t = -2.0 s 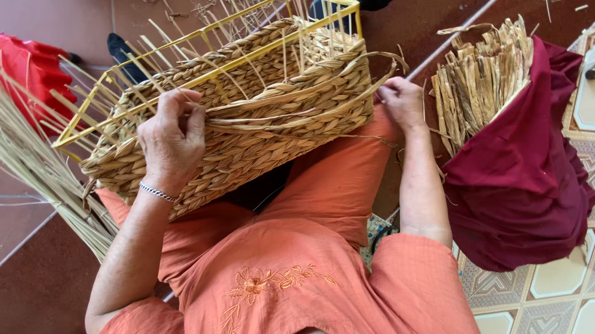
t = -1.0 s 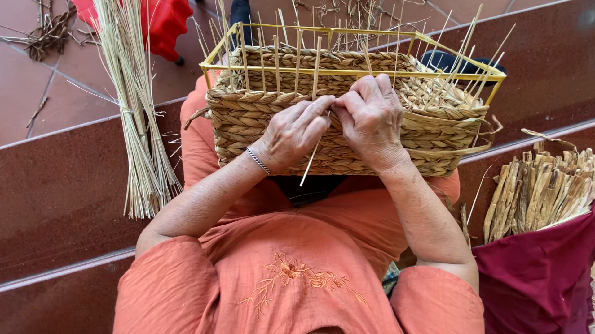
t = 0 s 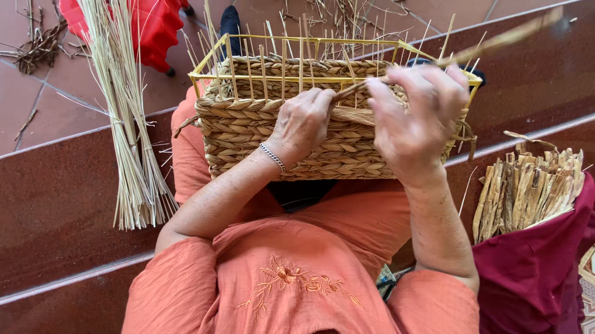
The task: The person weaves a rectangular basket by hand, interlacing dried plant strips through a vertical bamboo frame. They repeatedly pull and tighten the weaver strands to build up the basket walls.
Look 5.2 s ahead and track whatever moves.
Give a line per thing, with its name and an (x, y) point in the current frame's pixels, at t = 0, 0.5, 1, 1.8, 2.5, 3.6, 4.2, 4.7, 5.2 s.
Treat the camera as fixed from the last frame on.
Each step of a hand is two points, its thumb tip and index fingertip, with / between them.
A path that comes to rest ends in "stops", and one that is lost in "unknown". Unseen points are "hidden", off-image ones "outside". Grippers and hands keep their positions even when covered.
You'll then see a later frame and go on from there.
left hand: (330, 101)/(331, 96) (326, 92)/(330, 77) (320, 117)/(327, 93) (327, 116)/(341, 87) (195, 101)/(180, 88) (199, 68)/(202, 82) (257, 74)/(252, 65) (344, 97)/(340, 102) (356, 105)/(355, 103)
right hand: (373, 97)/(374, 94) (353, 99)/(356, 102) (344, 94)/(343, 96) (362, 105)/(362, 87) (395, 102)/(390, 99) (379, 126)/(364, 129) (503, 161)/(478, 151) (366, 141)/(379, 131) (383, 133)/(392, 128)

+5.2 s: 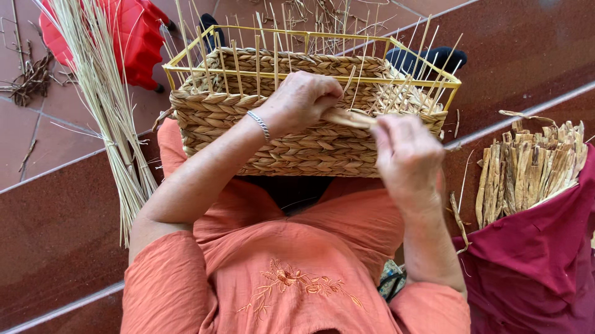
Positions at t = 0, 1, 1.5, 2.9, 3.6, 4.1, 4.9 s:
left hand: (339, 102)/(338, 100) (325, 111)/(326, 107) (331, 95)/(343, 72) (362, 122)/(355, 112) (349, 126)/(360, 104) (354, 117)/(351, 111) (336, 120)/(339, 117)
right hand: (368, 127)/(376, 121) (341, 105)/(360, 107) (360, 121)/(367, 113) (365, 110)/(374, 113) (364, 109)/(377, 109) (394, 160)/(387, 158) (355, 109)/(374, 116)

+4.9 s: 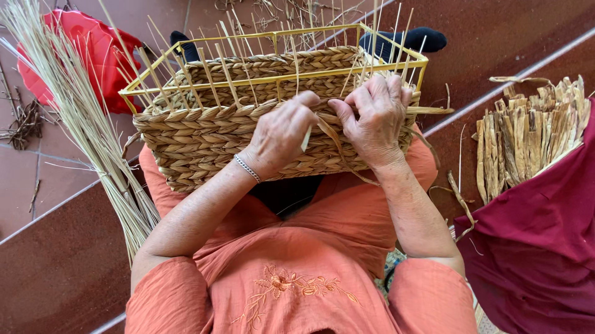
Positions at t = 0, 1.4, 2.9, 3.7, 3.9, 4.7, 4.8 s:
dried plant strip: hidden (466, 101) (424, 134) (400, 148) (403, 148) (418, 150) (417, 151)
left hand: (310, 117)/(311, 113) (310, 110)/(309, 104) (332, 107)/(341, 92) (341, 116)/(340, 105) (341, 112)/(338, 107) (328, 125)/(330, 123) (330, 123)/(332, 119)
right hand: (329, 102)/(350, 105) (466, 108)/(470, 112) (359, 131)/(364, 122) (374, 98)/(391, 76) (424, 86)/(440, 64) (338, 101)/(343, 99) (340, 98)/(347, 92)

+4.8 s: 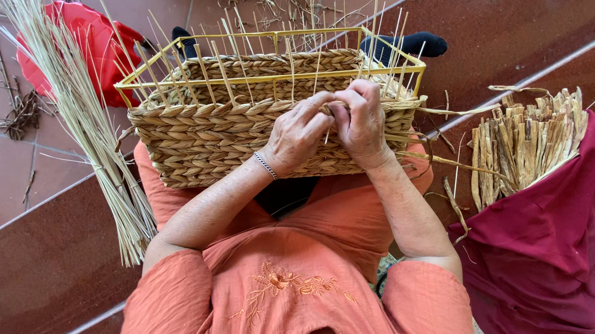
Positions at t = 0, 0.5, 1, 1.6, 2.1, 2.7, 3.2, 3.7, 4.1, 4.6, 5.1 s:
dried plant strip: (409, 155) (424, 156) (417, 121) (398, 136) (406, 131) (412, 111) (424, 114) (417, 144) (416, 130) (421, 117) (422, 114)
left hand: (324, 124)/(326, 120) (326, 97)/(334, 60) (335, 100)/(330, 96) (350, 113)/(343, 105) (348, 113)/(337, 110) (346, 89)/(345, 84) (352, 116)/(369, 94) (363, 110)/(366, 95) (350, 114)/(355, 110) (351, 94)/(355, 57) (367, 101)/(379, 89)
right hand: (334, 100)/(342, 94) (359, 135)/(369, 124) (389, 117)/(395, 107) (379, 91)/(380, 84) (356, 102)/(386, 108) (363, 131)/(375, 125) (395, 105)/(398, 98) (394, 101)/(391, 108) (372, 100)/(398, 99) (380, 123)/(392, 117) (411, 120)/(413, 107)

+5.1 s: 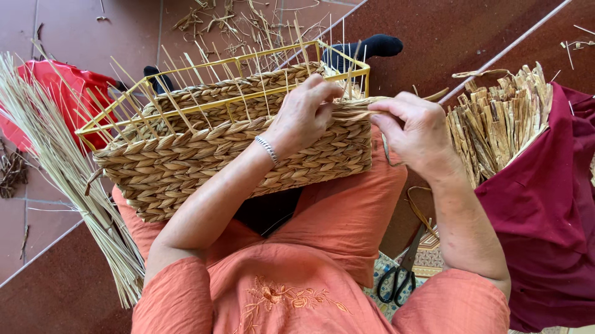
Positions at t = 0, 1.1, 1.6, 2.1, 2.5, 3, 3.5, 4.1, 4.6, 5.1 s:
dried plant strip: (381, 109) (378, 127) (380, 114) (383, 108) (379, 107) (370, 124) (381, 130) (394, 129) (403, 122) (388, 132)
left hand: (328, 105)/(337, 92) (344, 114)/(334, 115) (328, 121)/(330, 119) (333, 101)/(323, 64) (337, 100)/(340, 95) (350, 128)/(346, 111) (335, 115)/(337, 115) (338, 101)/(345, 67) (340, 109)/(353, 95) (346, 118)/(350, 109)
right hand: (371, 116)/(370, 104) (364, 95)/(363, 96) (340, 99)/(360, 98) (343, 130)/(366, 109) (359, 130)/(369, 122) (360, 98)/(366, 93) (349, 97)/(375, 92) (403, 113)/(418, 101) (421, 126)/(424, 116) (379, 152)/(388, 116)

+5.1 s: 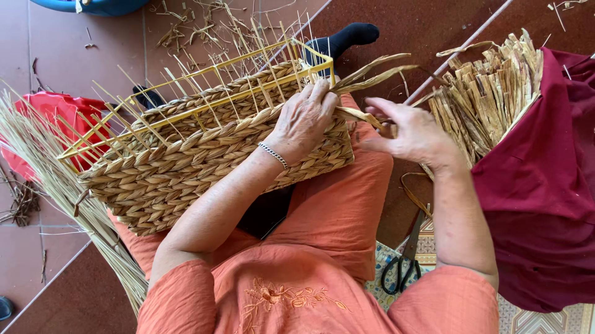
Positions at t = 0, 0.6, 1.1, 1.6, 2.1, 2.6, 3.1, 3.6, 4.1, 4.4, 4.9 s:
woven rectangular basket with yellow frame: (214, 135) (216, 134) (216, 138) (216, 139) (216, 136) (230, 131) (220, 135) (214, 139) (218, 135) (218, 135) (212, 101)
dried plant strip: (370, 118) (371, 48) (344, 52) (395, 28) (284, 151) (372, 29) (400, 33) (365, 96) (439, 61) (355, 96) (323, 31)
left hand: (326, 109)/(329, 99) (326, 80)/(312, 65) (323, 92)/(323, 81) (324, 99)/(319, 102) (239, 171)/(244, 161) (201, 191)/(203, 180) (217, 178)/(218, 169) (316, 105)/(317, 89) (333, 84)/(327, 100) (347, 78)/(333, 86) (278, 6)/(275, 22)
right hand: (362, 139)/(368, 101) (379, 71)/(388, 69) (344, 81)/(344, 75) (335, 79)/(336, 65) (361, 83)/(364, 60) (428, 43)/(399, 41) (463, 73)/(463, 70) (349, 109)/(354, 91) (351, 72)/(351, 67) (337, 75)/(335, 84) (335, 27)/(332, 26)

